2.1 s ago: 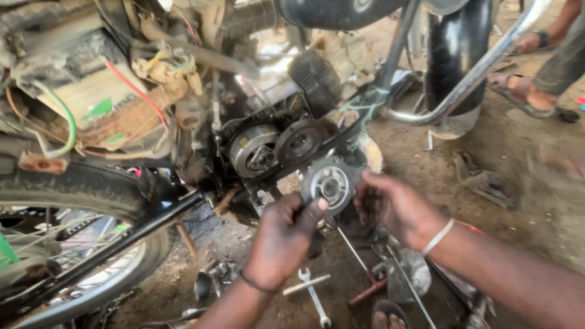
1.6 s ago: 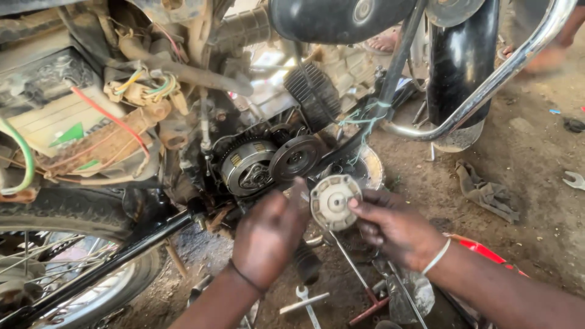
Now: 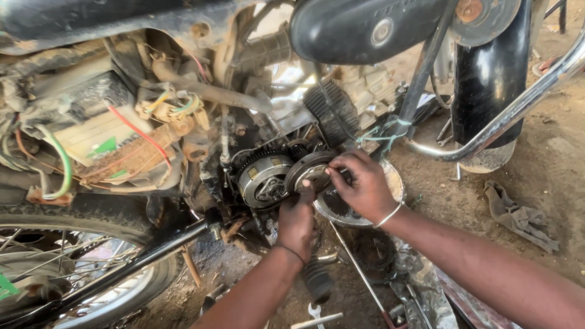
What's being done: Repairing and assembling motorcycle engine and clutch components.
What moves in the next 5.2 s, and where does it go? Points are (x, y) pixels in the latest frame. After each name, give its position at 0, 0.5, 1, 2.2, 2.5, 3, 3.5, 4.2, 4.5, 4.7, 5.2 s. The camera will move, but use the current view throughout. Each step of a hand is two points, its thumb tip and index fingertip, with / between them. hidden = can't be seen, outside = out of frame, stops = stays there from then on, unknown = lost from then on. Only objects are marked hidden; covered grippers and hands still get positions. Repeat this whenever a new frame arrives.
round silver metal cover plate: (314, 179) (309, 173) (308, 172) (310, 171) (301, 181) stops
left hand: (304, 181)/(314, 199) (290, 175)/(306, 188) (286, 179)/(316, 190) (290, 183)/(321, 187) (313, 199)/(328, 199) (305, 216)/(317, 230) (279, 260)/(283, 252) (262, 247)/(263, 246) (264, 245)/(263, 245) (270, 245)/(267, 245) (274, 247)/(272, 248)
right hand: (331, 172)/(334, 166) (323, 166)/(329, 153) (311, 167)/(313, 152) (324, 168)/(326, 161) (369, 189)/(366, 182) (380, 244)/(375, 244) (312, 200)/(316, 190) (309, 203)/(313, 194) (308, 201)/(312, 194) stops

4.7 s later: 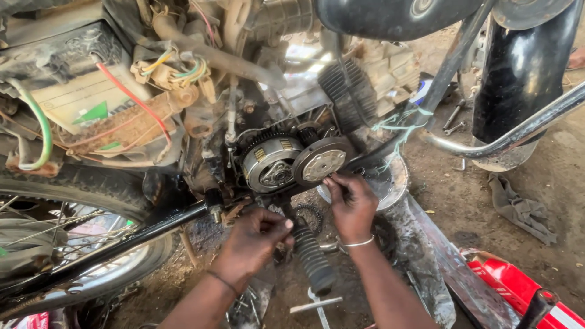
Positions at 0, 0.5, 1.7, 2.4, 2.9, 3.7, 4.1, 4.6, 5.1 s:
left hand: (289, 225)/(285, 226) (294, 228)/(291, 229) (299, 228)/(294, 228) (303, 226)/(297, 230) (303, 222)/(299, 224) (298, 204)/(299, 211) (294, 208)/(297, 214) (301, 250)/(300, 258) (331, 316)/(329, 306)
right hand: (327, 180)/(334, 177) (325, 181)/(333, 177) (332, 170)/(324, 183) (338, 177)/(329, 183) (323, 184)/(326, 178) (345, 243)/(349, 242) (347, 244)/(347, 230) outside outside

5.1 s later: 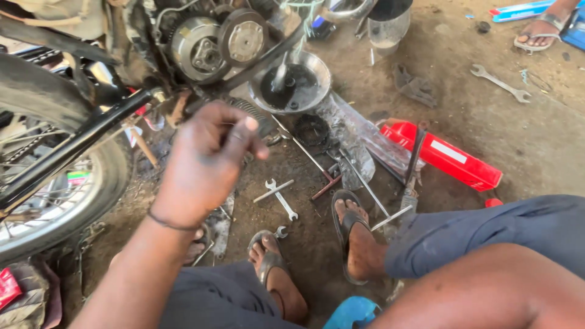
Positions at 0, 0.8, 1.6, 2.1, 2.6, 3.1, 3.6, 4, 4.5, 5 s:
left hand: (250, 124)/(251, 126) (224, 104)/(228, 109) (192, 94)/(195, 96) (226, 98)/(229, 103) (247, 96)/(247, 98) (300, 128)/(296, 128) (314, 161)/(311, 161) (313, 160)/(307, 158) (304, 160)/(303, 155) (272, 123)/(270, 127)
right hand: (347, 294)/(327, 287) (281, 79)/(282, 72) (258, 49)/(259, 41) (254, 47)/(254, 42) (257, 45)/(262, 37) (250, 56)/(251, 50) (240, 52)/(247, 58) (245, 62)/(255, 63) (252, 56)/(256, 68) (250, 62)/(259, 58)

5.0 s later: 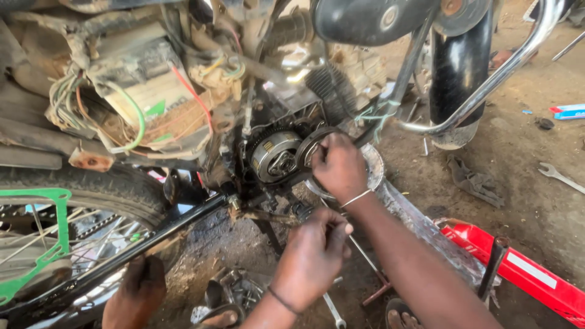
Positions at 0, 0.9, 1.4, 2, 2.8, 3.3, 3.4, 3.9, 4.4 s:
left hand: (348, 227)/(344, 229) (333, 213)/(331, 216) (300, 194)/(301, 205) (314, 222)/(324, 219) (324, 211)/(330, 224) (329, 212)/(334, 224) (329, 210)/(334, 223) (331, 209)/(336, 221) (335, 211)/(338, 221)
right hand: (318, 149)/(327, 145) (323, 146)/(319, 160) (304, 207)/(305, 198) (326, 171)/(330, 165) (327, 167)/(330, 165) (325, 164)/(321, 171) (325, 164)/(322, 172) (330, 161)/(326, 169) (326, 163)/(327, 167)

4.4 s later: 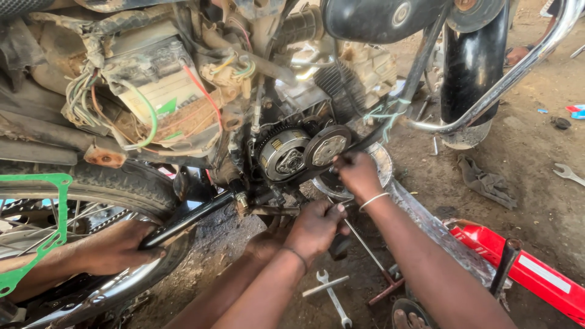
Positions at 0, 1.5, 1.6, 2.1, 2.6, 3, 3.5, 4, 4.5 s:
left hand: (342, 207)/(344, 217) (283, 172)/(294, 183) (282, 170)/(292, 182) (289, 174)/(297, 187) (299, 170)/(310, 182) (287, 179)/(311, 179) (313, 186)/(320, 181) (319, 178)/(313, 176) (317, 172)/(317, 165)
right hand: (334, 159)/(335, 164) (350, 232)/(349, 224) (336, 236)/(336, 223) (333, 229)/(335, 225) (369, 275)/(359, 270) (345, 225)/(339, 219) (378, 218)/(362, 219) (351, 152)/(349, 146) (346, 145)/(352, 142)

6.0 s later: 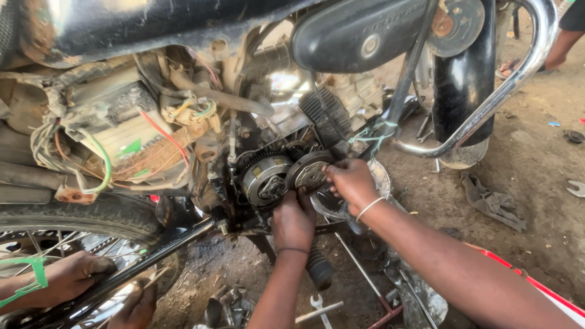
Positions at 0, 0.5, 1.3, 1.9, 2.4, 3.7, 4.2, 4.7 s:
left hand: (302, 189)/(302, 201) (301, 186)/(297, 192) (295, 202)/(300, 199) (322, 217)/(323, 206) (299, 193)/(302, 195) (262, 245)/(265, 248) (285, 255)/(286, 258) (281, 253)/(283, 257)
right hand: (324, 167)/(328, 176) (330, 165)/(326, 174) (326, 178)/(326, 187) (328, 226)/(332, 217) (318, 195)/(322, 186) (314, 188)/(318, 181) (319, 184)/(329, 186) (319, 182)/(326, 184)

